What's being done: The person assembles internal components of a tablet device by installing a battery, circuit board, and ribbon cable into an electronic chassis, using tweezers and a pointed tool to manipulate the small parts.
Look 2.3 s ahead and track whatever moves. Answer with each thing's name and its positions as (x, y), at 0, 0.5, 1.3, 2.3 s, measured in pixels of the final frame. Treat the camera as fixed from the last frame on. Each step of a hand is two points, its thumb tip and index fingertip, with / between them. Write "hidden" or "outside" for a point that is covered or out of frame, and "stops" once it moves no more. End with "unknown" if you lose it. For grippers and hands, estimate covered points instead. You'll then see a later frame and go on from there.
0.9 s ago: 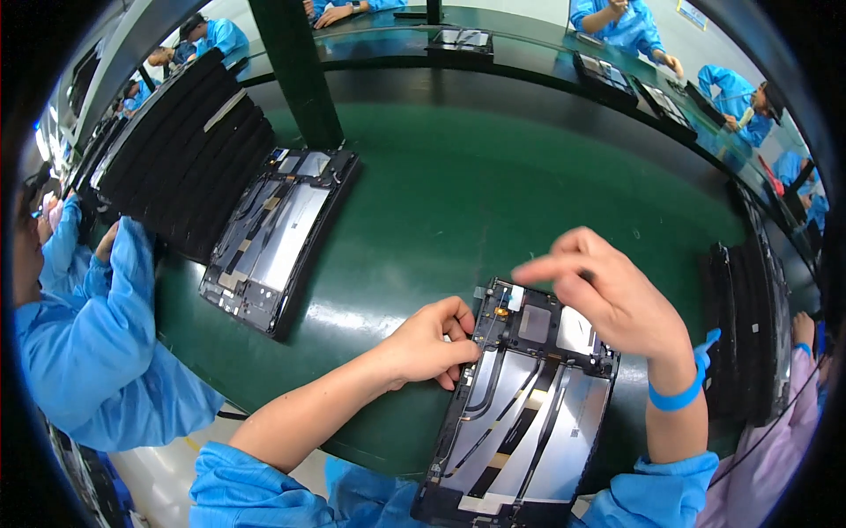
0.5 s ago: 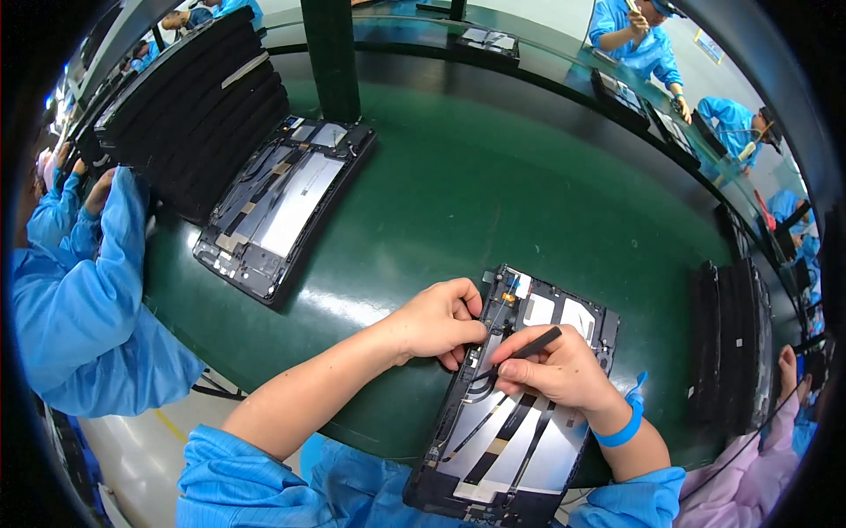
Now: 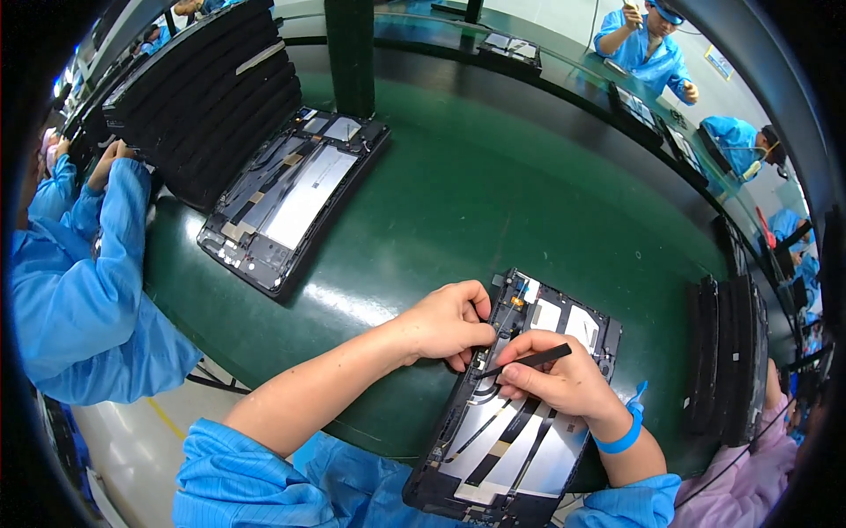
black tweezers: (526, 362) (530, 356) (526, 371) (589, 299)
right hand: (505, 368)/(499, 365) (507, 367)/(507, 369) (494, 387)/(500, 383) (564, 297)/(558, 290)

